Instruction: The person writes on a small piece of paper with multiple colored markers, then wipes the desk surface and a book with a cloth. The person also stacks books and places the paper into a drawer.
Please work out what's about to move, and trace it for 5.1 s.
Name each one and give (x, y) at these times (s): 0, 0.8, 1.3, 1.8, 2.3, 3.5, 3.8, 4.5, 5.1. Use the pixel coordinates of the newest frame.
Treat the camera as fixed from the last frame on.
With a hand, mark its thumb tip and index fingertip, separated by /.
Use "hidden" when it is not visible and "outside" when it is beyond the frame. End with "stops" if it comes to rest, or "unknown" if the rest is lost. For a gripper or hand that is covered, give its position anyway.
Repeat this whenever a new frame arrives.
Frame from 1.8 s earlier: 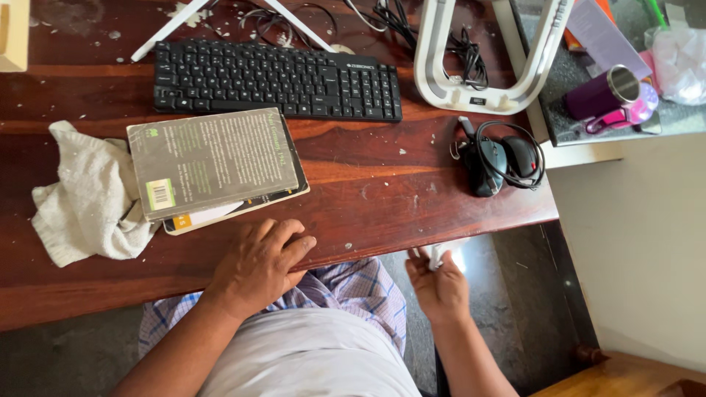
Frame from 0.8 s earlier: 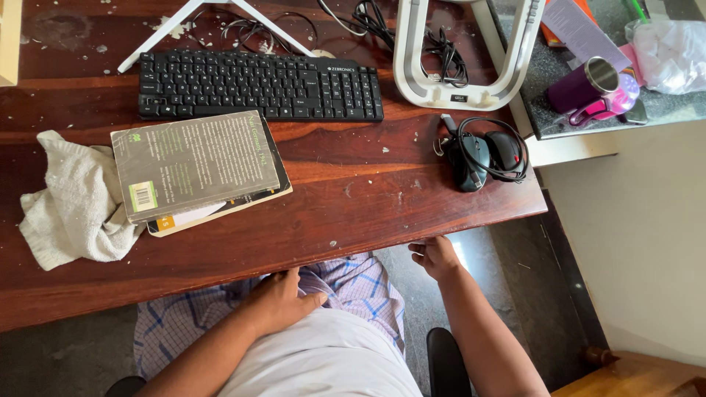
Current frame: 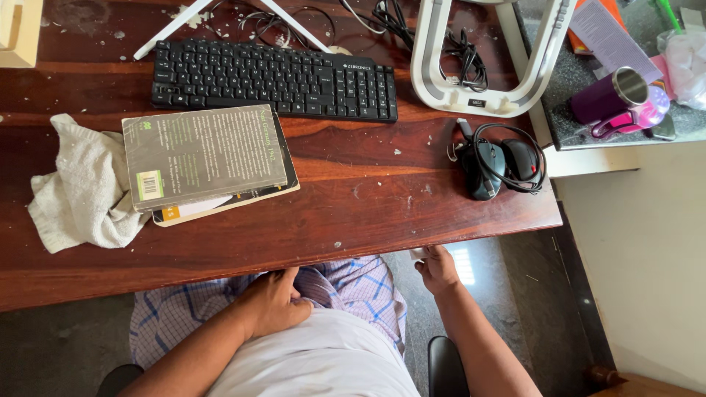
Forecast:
small white paper: (417, 254) (417, 274) (439, 255) hidden hidden hidden hidden hidden hidden
off-white cloth: (84, 189) (84, 189) (84, 189) (84, 189) (84, 189) (52, 150) (57, 176) stops
left hand: (307, 306)/(300, 249) (305, 312)/(305, 281) (307, 312)/(304, 284) (308, 313)/(308, 306) (317, 327)/(325, 306) (151, 209)/(80, 156) outside outside outside
right hand: (426, 239)/(420, 240) (431, 266)/(421, 264) (450, 261)/(456, 245) (411, 301)/(411, 280) (384, 262)/(391, 240) (284, 150)/(295, 145) (285, 147)/(295, 143) (294, 136)/(298, 136) (299, 131)/(300, 134)

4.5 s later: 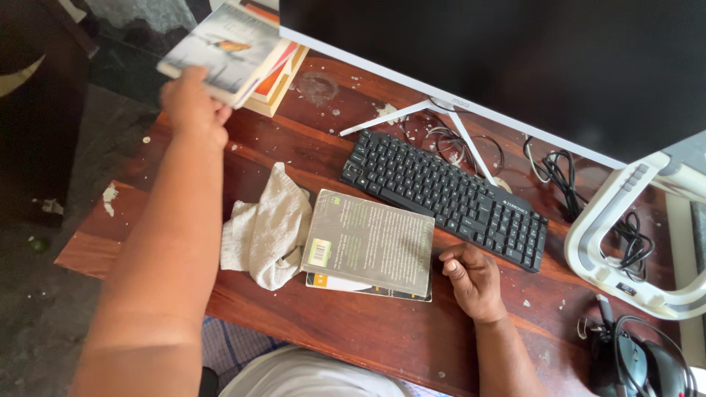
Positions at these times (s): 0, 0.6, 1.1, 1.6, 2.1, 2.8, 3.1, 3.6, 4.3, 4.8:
bunch of books with grey bird cover on top: (226, 53) (237, 118) (371, 237) (367, 232) (367, 232) (367, 232) (367, 232) (367, 232) (396, 291) (439, 352)
orange book (The Secret): hidden (260, 53) (260, 53) (260, 53) (250, 55) (316, 207) (413, 277) (404, 252) (397, 284) (428, 338)
left hand: (202, 66)/(199, 72) (190, 145)/(203, 125) (340, 242)/(322, 214) (201, 58)/(195, 76) (220, 70)/(206, 71) (176, 139)/(194, 117) (325, 213)/(311, 188) (319, 226)/(294, 190) (347, 272)/(314, 218) (393, 331)/(362, 263)
right hand: (446, 260)/(445, 258) (453, 259)/(448, 258) (458, 261)/(448, 257) (458, 259)/(448, 255) (462, 258)/(448, 254) (462, 253)/(449, 252) (462, 256)/(448, 253) (465, 277)/(446, 241) (447, 270)/(439, 254) (486, 306)/(481, 282)

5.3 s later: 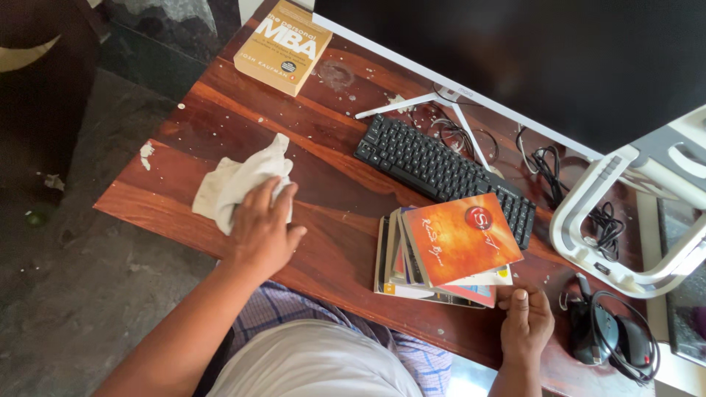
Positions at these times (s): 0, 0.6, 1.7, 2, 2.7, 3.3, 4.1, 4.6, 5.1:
off-white cloth: (243, 185) (252, 177) (332, 287) (337, 290) (410, 249) (333, 249) (519, 112) (297, 172) (341, 100)
tan book (The Personal MBA): (284, 45) (284, 45) (291, 57) (285, 57) (310, 213) (293, 208) (340, 241) (339, 224) (339, 224)
left hand: (303, 229)/(293, 190) (272, 206)/(264, 184) (305, 83)/(251, 40) (297, 84)/(244, 56) (281, 200)/(290, 190) (280, 196)/(292, 190) (303, 222)/(301, 200) (268, 160)/(254, 114) (340, 112)/(347, 82)
right hand: (522, 290)/(514, 287) (534, 291)/(517, 294) (339, 299)/(336, 290) (345, 304)/(343, 286) (439, 263)/(461, 252) (311, 199)/(331, 167) (581, 28)/(574, 5) (388, 131)/(401, 85) (500, 179)/(503, 178)

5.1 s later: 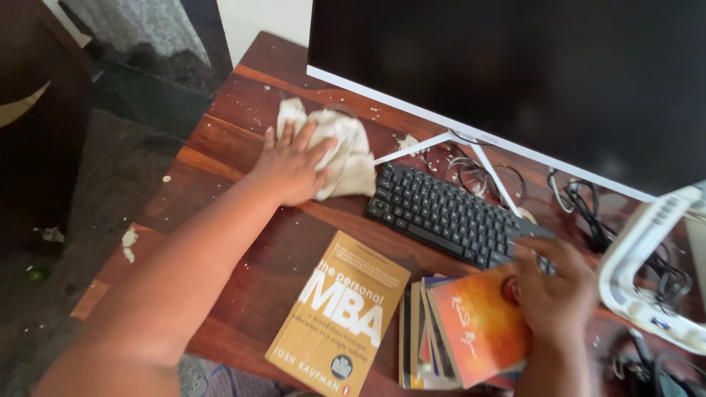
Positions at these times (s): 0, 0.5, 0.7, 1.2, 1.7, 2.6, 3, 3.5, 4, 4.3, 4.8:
off-white cloth: (331, 149) (390, 123) (386, 118) (260, 75) (210, 242) (299, 127) (293, 143) (167, 233) (197, 310) (245, 248) (317, 138)
left hand: (329, 173)/(335, 137) (380, 103)/(373, 94) (370, 105)/(360, 91) (259, 99)/(248, 63) (213, 281)/(197, 228) (329, 138)/(316, 108) (322, 161)/(311, 128) (199, 252)/(183, 212) (218, 340)/(214, 291) (276, 279)/(278, 235) (343, 157)/(337, 122)
right hand: (524, 249)/(528, 247) (527, 276)/(526, 274) (530, 272)/(530, 270) (518, 260)/(516, 260) (519, 250)/(521, 248) (514, 251)/(515, 253) (516, 247)/(513, 248) (517, 245)/(516, 245) (513, 247)/(512, 251) (517, 248)/(516, 251) (512, 253)/(514, 254)

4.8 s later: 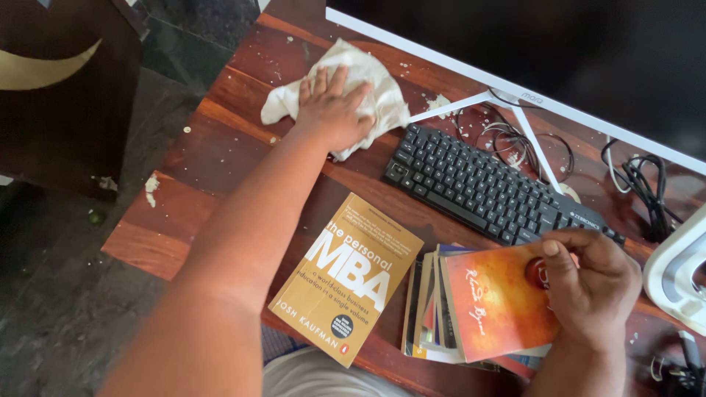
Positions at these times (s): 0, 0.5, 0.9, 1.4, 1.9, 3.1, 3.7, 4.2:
off-white cloth: (344, 97) (357, 58) (353, 53) (302, 53) (266, 189) (194, 226) (311, 103) (329, 61)
left hand: (370, 120)/(368, 81) (385, 67)/(377, 32) (387, 55)/(371, 24) (331, 71)/(321, 32) (291, 218)/(291, 171) (223, 237)/(192, 199) (340, 124)/(329, 81) (354, 70)/(349, 35)

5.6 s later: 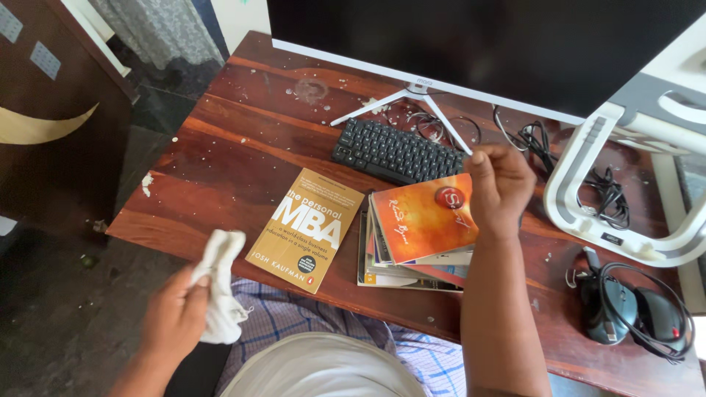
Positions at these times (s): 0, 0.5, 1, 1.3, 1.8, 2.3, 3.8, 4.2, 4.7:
off-white cloth: (221, 287) (419, 296) (527, 239) (422, 225) (417, 227) (316, 143) (327, 96) (325, 92) (317, 85)
tan book (The Personal MBA): (306, 228) (306, 228) (317, 233) (321, 235) (328, 231) (321, 109) (310, 112) (315, 110) (301, 106)
left hand: (206, 281)/(212, 266) (371, 297)/(379, 249) (312, 262)/(276, 222) (316, 262)/(280, 219) (313, 232)/(304, 218) (299, 123)/(298, 101) (268, 94)/(300, 84) (275, 96)/(293, 90) (278, 97)/(285, 87)
right hand: (471, 155)/(470, 156) (422, 265)/(421, 238) (440, 204)/(441, 177) (422, 213)/(415, 191) (431, 216)/(423, 191) (362, 126)/(332, 105) (336, 92)/(352, 60) (328, 107)/(342, 69) (331, 91)/(338, 64)

